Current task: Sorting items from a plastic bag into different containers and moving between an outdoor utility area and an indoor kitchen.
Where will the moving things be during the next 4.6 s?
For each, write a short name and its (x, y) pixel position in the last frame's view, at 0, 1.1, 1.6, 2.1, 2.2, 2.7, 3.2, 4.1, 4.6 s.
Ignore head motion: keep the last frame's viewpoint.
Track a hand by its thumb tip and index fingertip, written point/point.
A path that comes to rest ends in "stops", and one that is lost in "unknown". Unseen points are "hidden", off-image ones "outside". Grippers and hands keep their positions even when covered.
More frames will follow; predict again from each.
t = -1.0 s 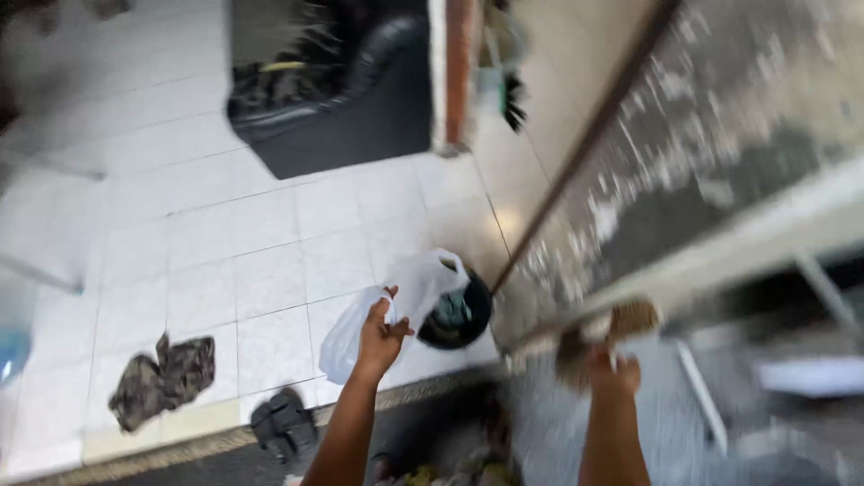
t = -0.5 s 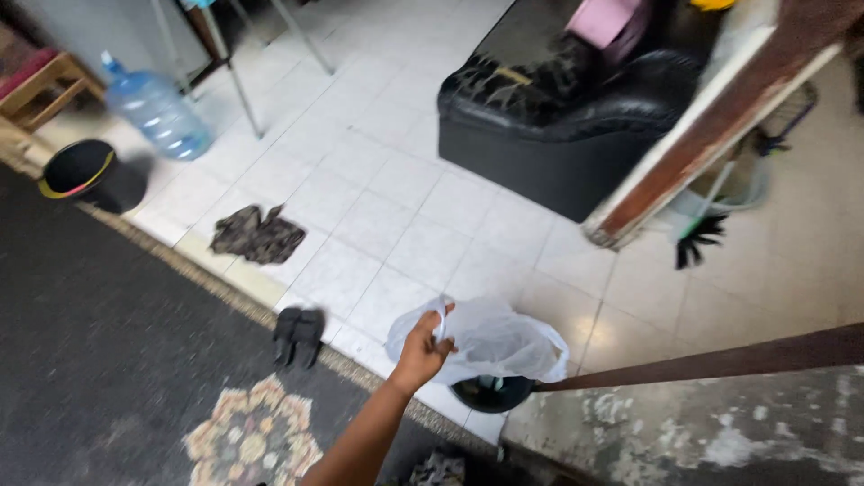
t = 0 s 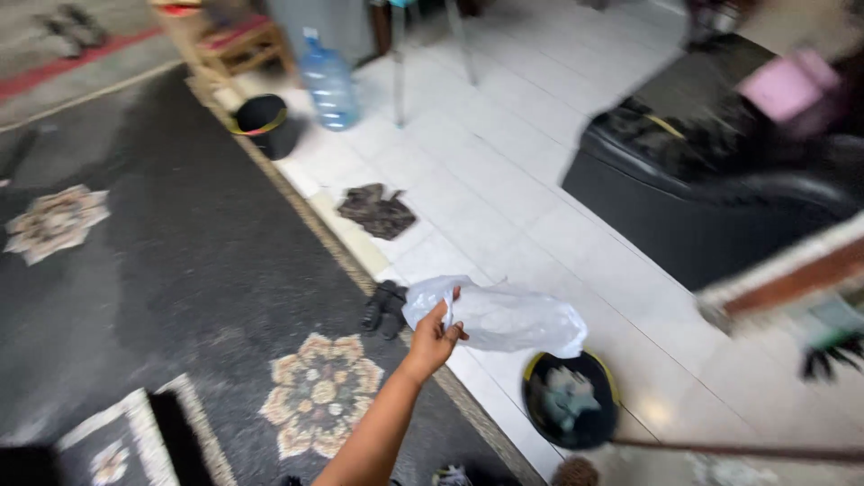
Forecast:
translucent white plastic bag: (499, 319) outside outside outside outside outside outside outside outside
straw stick broom: (576, 472) (195, 334) (81, 483) outside outside outside outside outside outside
left hand: (458, 325)/(458, 294) outside outside outside outside outside outside outside outside
right hand: (524, 442)/(516, 435) (241, 374)/(252, 368) outside/(197, 477) outside outside outside outside outside outside

